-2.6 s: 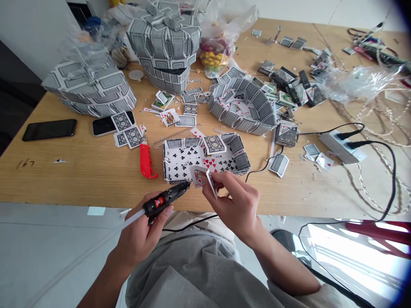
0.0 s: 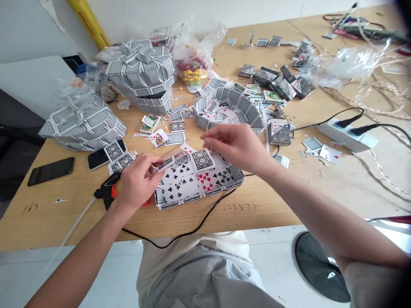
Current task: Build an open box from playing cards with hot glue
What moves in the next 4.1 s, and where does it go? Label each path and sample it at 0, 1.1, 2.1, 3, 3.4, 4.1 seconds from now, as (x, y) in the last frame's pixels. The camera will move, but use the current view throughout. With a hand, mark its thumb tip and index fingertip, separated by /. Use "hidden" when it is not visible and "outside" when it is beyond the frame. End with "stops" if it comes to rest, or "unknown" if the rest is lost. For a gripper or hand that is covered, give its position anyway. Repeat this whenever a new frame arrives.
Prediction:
folded face playing card: (164, 163) (176, 163) (180, 165) (179, 160) (176, 156) (178, 163)
left hand: (161, 166)/(162, 164) (164, 166)/(174, 165) (167, 168)/(181, 166) (169, 161)/(183, 156) (177, 156)/(181, 154) (179, 160)/(186, 157)
right hand: (202, 146)/(199, 145) (183, 148)/(186, 151) (189, 153)/(187, 155) (186, 153)/(185, 154) (193, 155)/(186, 157) (197, 154)/(189, 158)

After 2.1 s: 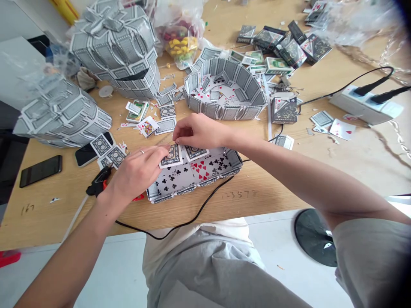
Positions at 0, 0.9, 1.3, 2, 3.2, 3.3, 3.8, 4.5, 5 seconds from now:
folded face playing card: (170, 156) (168, 150) (165, 146) (168, 153) (173, 154) stops
left hand: (155, 161)/(171, 157) (156, 152)/(172, 145) (166, 146)/(170, 143) (168, 150)/(176, 146) (161, 150)/(178, 147) (162, 150)/(178, 146) (161, 149)/(176, 148) (164, 148)/(177, 144) (167, 150)/(178, 145)
right hand: (178, 142)/(177, 144) (176, 142)/(175, 143) (183, 143)/(176, 146) (188, 142)/(180, 147) stops

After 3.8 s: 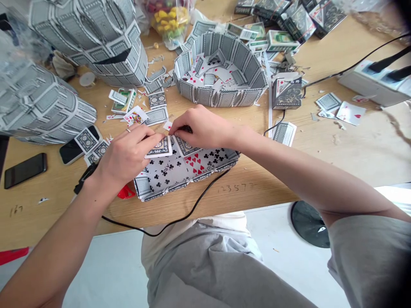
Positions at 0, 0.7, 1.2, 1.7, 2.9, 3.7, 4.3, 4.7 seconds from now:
folded face playing card: (161, 146) (160, 146) (161, 149) (160, 148) (101, 163) hidden hidden (130, 166)
left hand: (147, 143)/(165, 141) (151, 141)/(166, 136) (156, 144)/(167, 137) (148, 143)/(165, 137) (123, 168)/(111, 144) unknown
right hand: (183, 134)/(170, 138) (182, 134)/(170, 139) (181, 134)/(170, 139) (181, 133)/(169, 138) (177, 138)/(168, 145) (185, 147)/(168, 146) (184, 146)/(163, 143) (167, 141)/(160, 145)

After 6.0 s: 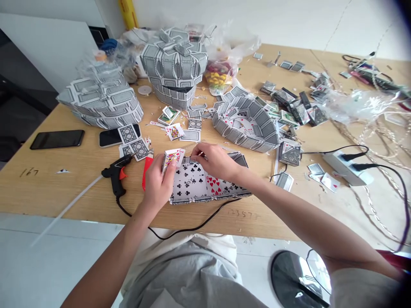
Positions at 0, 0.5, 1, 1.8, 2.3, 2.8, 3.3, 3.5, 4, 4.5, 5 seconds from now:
folded face playing card: (173, 159) (171, 157) (174, 156) (186, 154) (199, 160) (201, 162) (204, 162) (203, 163) (203, 165) (199, 165) (199, 165)
left hand: (175, 161)/(175, 162) (175, 159)/(174, 159) (177, 158)/(178, 158) (188, 153)/(191, 152) (182, 160)/(196, 157) (186, 160)/(194, 159) (187, 158)/(196, 158) (186, 158)/(195, 158) (187, 162)/(199, 158) (185, 157)/(193, 157) (185, 158)/(190, 161)
right hand: (196, 157)/(194, 160) (196, 155)/(194, 161) (199, 149)/(201, 156) (212, 161)/(208, 162) (213, 153)/(202, 153) (213, 157)/(201, 158) (204, 154)/(205, 157) (203, 155)/(204, 157) stops

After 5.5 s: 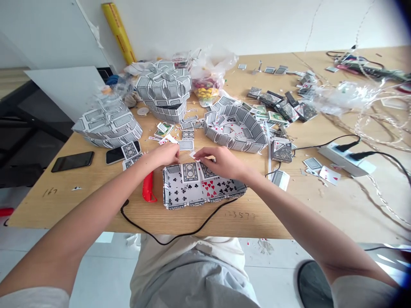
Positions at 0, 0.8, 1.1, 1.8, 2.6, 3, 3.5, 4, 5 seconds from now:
clear plastic ruler: (182, 150) (176, 136) (181, 140) (190, 140) (194, 140) (188, 143) (187, 145) (183, 142) (161, 133)
left hand: (179, 163)/(176, 159) (185, 147)/(184, 149) (188, 149)/(187, 151) (192, 158)/(194, 158) (193, 158)/(197, 160) (192, 159)/(195, 162) (191, 158)/(193, 160) (191, 156)/(191, 158) (183, 152)/(182, 153)
right hand: (204, 160)/(194, 159) (197, 179)/(195, 166) (197, 176)/(195, 168) (202, 165)/(194, 165) (203, 164)/(198, 166) (201, 164)/(195, 165) stops

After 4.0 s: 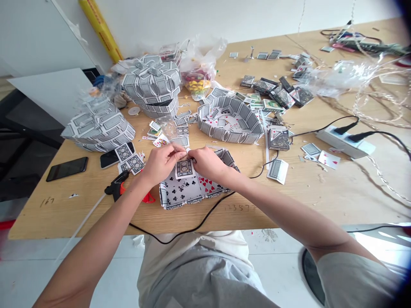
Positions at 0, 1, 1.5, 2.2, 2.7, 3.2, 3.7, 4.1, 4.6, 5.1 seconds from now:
clear plastic ruler: (175, 139) (150, 132) (160, 137) (176, 138) (174, 138) (160, 126) (183, 135) (182, 136) (186, 138) (135, 105)
left hand: (185, 153)/(185, 155) (175, 150)/(175, 150) (177, 154)/(178, 155) (182, 156)/(184, 158) (182, 155)/(183, 157) (180, 146)/(180, 147) (189, 152)/(189, 154) (189, 153)/(191, 155) (190, 155)/(192, 157) (176, 137)/(176, 138)

